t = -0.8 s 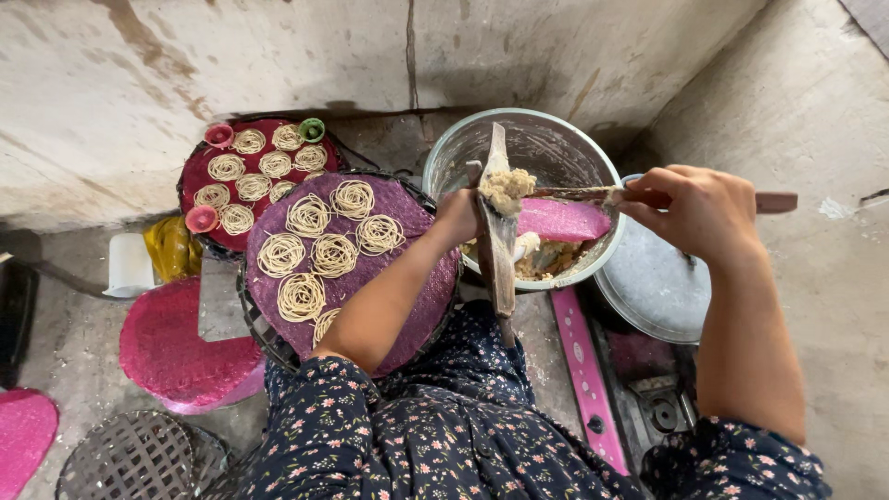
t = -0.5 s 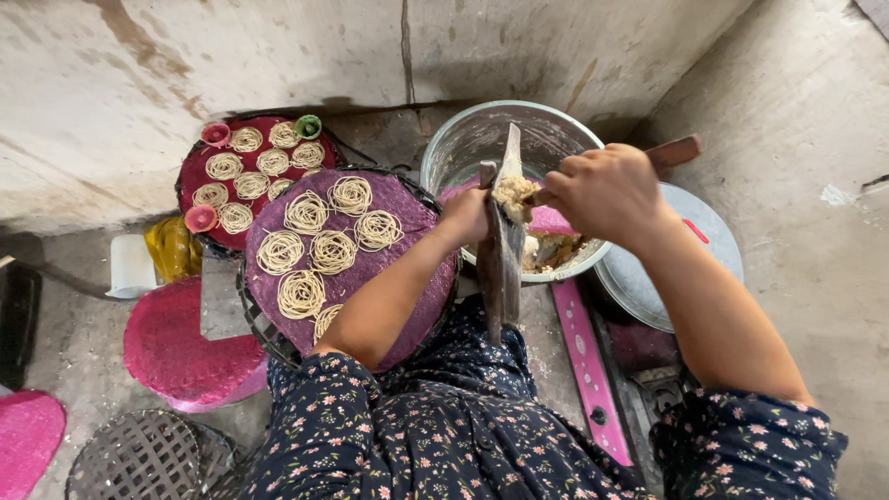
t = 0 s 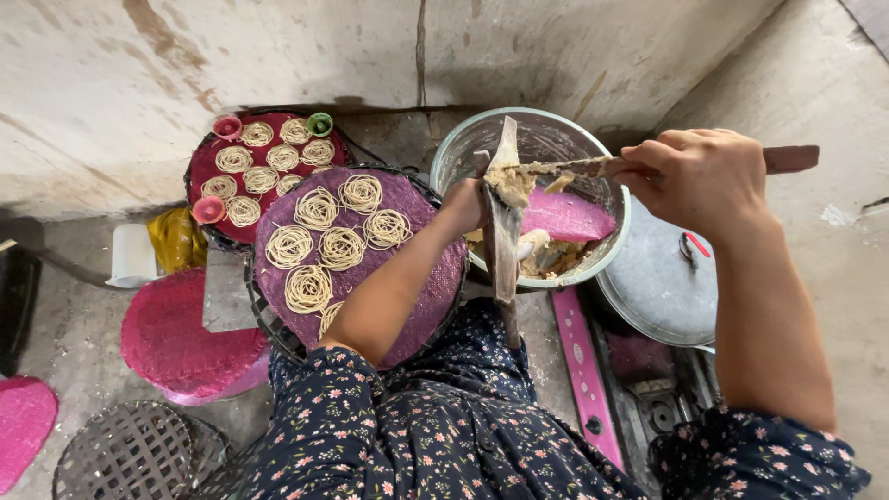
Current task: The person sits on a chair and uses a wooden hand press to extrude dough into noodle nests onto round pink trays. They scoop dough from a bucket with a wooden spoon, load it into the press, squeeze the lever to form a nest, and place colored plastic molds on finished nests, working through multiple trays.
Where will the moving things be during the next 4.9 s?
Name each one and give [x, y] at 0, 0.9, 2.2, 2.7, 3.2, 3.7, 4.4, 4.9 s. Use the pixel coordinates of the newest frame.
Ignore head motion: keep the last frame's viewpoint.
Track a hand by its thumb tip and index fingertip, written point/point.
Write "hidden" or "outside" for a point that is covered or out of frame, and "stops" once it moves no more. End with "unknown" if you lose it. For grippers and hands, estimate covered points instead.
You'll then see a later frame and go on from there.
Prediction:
wooden hand press: [503, 215] [485, 210] [508, 207] [514, 212] [502, 208] [496, 204] [521, 225] [418, 177]
long wooden spoon: [639, 165] [630, 181] [582, 198] [582, 202] [588, 212] [582, 219] [584, 217] [578, 251]
left hand: [491, 199]/[490, 199] [484, 193]/[486, 194] [487, 186]/[490, 185] [508, 197]/[503, 197] [481, 176]/[508, 187] [500, 189]/[525, 181] [516, 205]/[515, 201] [442, 198]/[452, 174]
right hand: [623, 170]/[634, 158] [621, 186]/[629, 177] [592, 212]/[600, 204] [580, 214]/[596, 205] [592, 225]/[605, 220] [586, 230]/[590, 226] [597, 230]/[600, 228] [577, 256]/[591, 241]

